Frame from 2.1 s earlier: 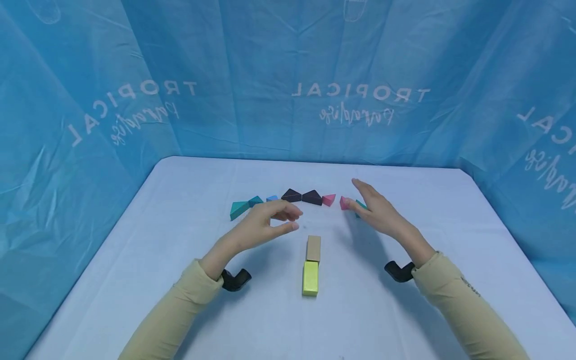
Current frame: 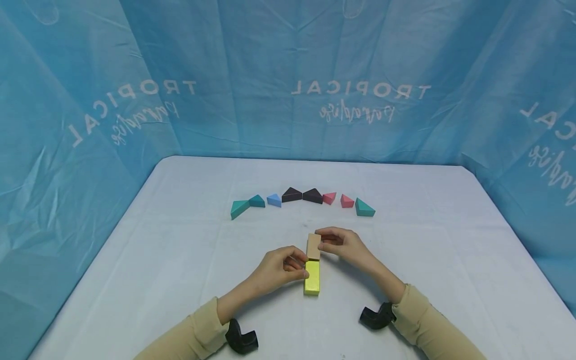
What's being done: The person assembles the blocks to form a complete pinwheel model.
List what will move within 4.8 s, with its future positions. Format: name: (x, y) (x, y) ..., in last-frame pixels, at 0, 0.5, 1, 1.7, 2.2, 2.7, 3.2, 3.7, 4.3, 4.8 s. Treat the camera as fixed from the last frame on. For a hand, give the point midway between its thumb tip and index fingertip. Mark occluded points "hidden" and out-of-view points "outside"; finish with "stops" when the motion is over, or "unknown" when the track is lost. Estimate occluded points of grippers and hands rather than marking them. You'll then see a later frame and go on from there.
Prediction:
left hand: (302, 266) (303, 268) (303, 269) (303, 268) (308, 253) (308, 259) stops
right hand: (311, 238) (309, 239) (310, 241) (309, 242) (309, 241) (309, 240) (335, 193) (345, 186) (341, 199) (341, 201)

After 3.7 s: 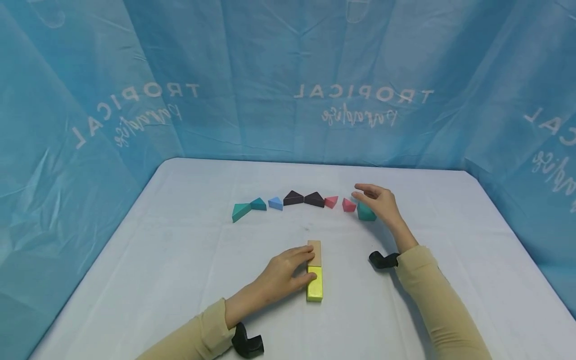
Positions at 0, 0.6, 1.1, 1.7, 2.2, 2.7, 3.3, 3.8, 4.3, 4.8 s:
pink triangular block: (348, 205) (348, 205) (347, 205) (347, 204) (353, 192) (345, 194) (330, 204) (322, 214) (316, 224) (312, 231)
right hand: (347, 190) (343, 203) (343, 204) (344, 201) (351, 191) (344, 192) (328, 203) (321, 212) (315, 223) (310, 229)

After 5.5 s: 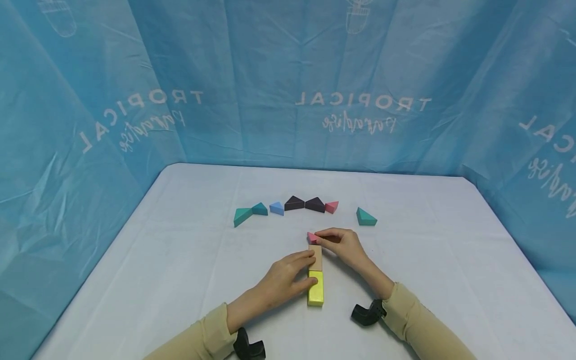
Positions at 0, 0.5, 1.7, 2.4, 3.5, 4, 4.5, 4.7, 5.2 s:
teal triangular block: (364, 217) (364, 217) (364, 217) (364, 217) (364, 217) (364, 217) (364, 216) (365, 214) (370, 202)
right hand: (309, 237) (310, 235) (313, 236) (364, 207) (360, 217) (360, 218) (360, 215) (362, 213) (366, 201)

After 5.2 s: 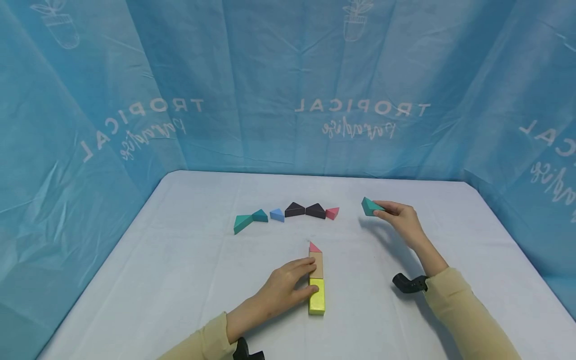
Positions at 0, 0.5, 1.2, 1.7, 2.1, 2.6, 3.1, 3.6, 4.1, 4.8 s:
teal triangular block: (370, 207) (351, 209) (329, 221) (322, 232) (321, 237) (321, 242) (322, 245) stops
right hand: (367, 206) (348, 208) (327, 220) (319, 230) (318, 235) (319, 240) (317, 244) (317, 245) (316, 247) (336, 205)

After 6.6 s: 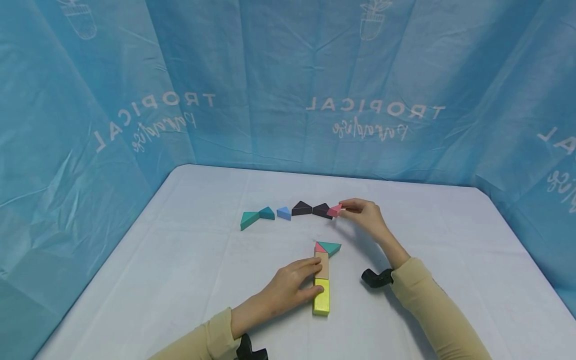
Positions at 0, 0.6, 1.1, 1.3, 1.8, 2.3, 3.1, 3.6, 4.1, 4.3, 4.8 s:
pink triangular block: (334, 211) (323, 228) (322, 234) stops
right hand: (332, 207) (320, 224) (319, 229) (320, 232) (320, 233) (320, 231) (328, 207) (321, 205) stops

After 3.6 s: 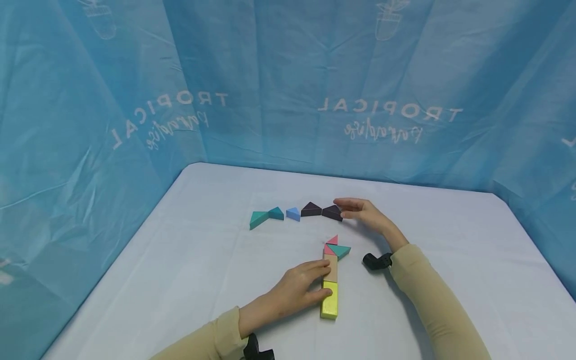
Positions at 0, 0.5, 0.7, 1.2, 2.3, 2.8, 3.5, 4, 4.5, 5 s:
dark brown triangular block: (332, 212) (335, 208) (336, 207) (337, 208) (337, 212) (340, 204) (332, 213) (330, 223) (330, 227) (331, 228)
right hand: (331, 207) (332, 207) (332, 207) (330, 204) (330, 207) (336, 199) (328, 206) (324, 216) (324, 221) (325, 223)

